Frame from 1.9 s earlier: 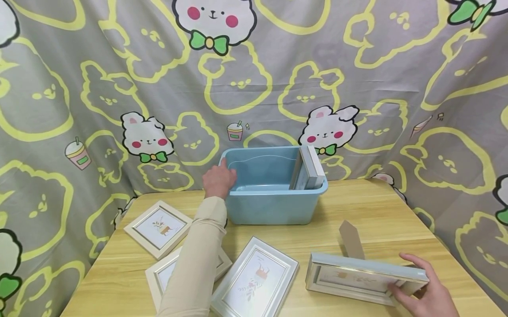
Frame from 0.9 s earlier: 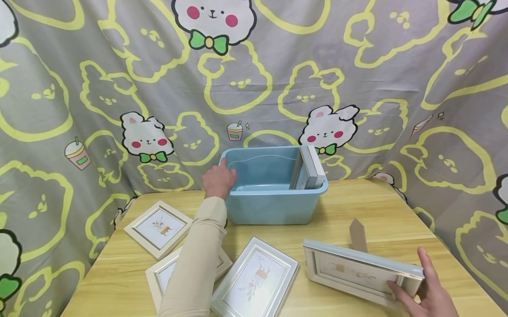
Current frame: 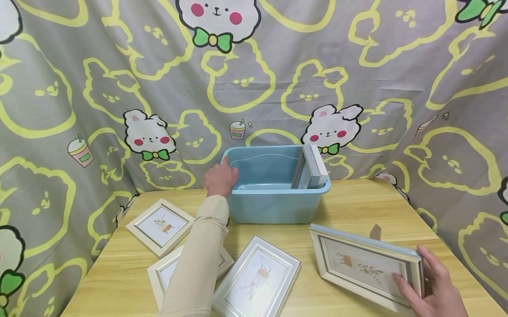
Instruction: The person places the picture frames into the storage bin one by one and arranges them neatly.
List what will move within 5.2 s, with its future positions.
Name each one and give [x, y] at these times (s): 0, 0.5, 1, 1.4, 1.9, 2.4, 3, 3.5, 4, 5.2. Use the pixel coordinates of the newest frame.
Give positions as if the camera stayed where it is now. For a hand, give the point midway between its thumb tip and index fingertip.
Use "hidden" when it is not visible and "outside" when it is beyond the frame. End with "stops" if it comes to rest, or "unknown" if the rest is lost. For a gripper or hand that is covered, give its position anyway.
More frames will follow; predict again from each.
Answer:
stacked cream and blue picture frames: [366, 268] [365, 266] [364, 266] [364, 265] [357, 258] [352, 253] [347, 246] [344, 243] [344, 243] [345, 248]
right hand: [414, 267] [409, 262] [405, 257] [397, 247] [382, 241] [375, 237] [366, 228] [361, 219] [352, 213] [341, 215]

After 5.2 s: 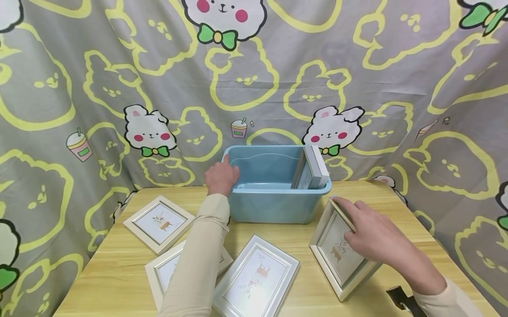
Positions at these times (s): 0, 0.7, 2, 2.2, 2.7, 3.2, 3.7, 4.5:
stacked cream and blue picture frames: [345, 249] [351, 242] [358, 200] [358, 194] [356, 180] [346, 161] [336, 151] [324, 145]
right hand: [342, 216] [349, 202] [363, 154] [363, 149] [362, 132] [356, 113] [348, 106] [338, 103]

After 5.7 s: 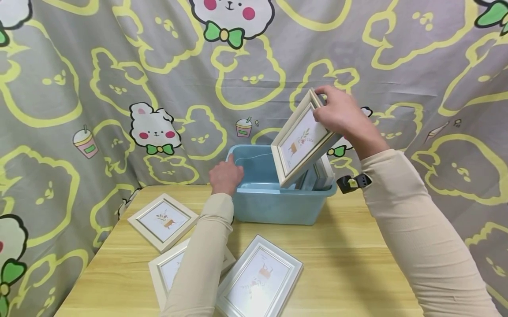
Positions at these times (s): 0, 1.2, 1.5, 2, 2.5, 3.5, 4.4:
stacked cream and blue picture frames: [304, 141] [313, 149] [312, 153] [308, 156] [306, 160] [302, 166] [299, 173]
right hand: [318, 97] [327, 112] [323, 120] [320, 127] [316, 131] [309, 143] [306, 152]

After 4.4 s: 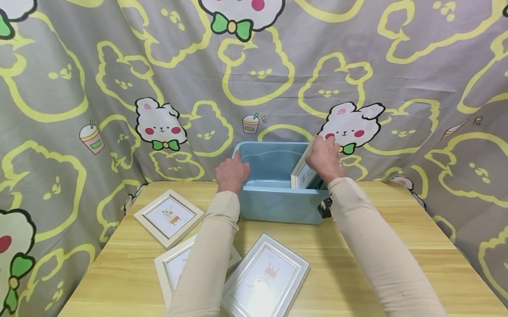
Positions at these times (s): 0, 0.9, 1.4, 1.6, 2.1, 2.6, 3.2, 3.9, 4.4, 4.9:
right hand: [315, 150] [314, 159] [313, 161] [312, 160] [311, 157] [298, 164] [291, 184] [287, 202] [279, 217] [271, 227]

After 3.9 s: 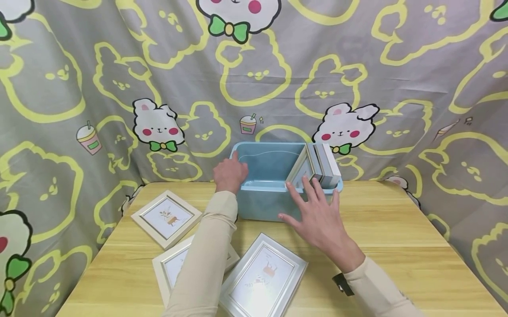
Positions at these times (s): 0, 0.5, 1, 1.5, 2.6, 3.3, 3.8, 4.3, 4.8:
right hand: [284, 201] [276, 216] [269, 226] [263, 238] [266, 254] [271, 253] [273, 251] [269, 248] [266, 252]

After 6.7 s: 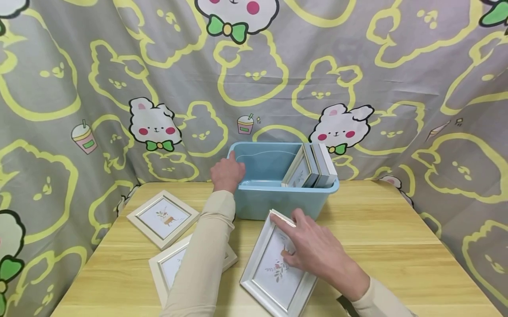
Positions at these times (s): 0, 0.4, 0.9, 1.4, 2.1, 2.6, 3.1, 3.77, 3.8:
white picture frame: [282, 266] [289, 262] [301, 245] [306, 238] [311, 220] [313, 204] [313, 192] [313, 183] [314, 182]
right hand: [279, 237] [283, 233] [293, 217] [299, 212] [305, 197] [312, 181] [316, 165] [320, 154] [319, 153]

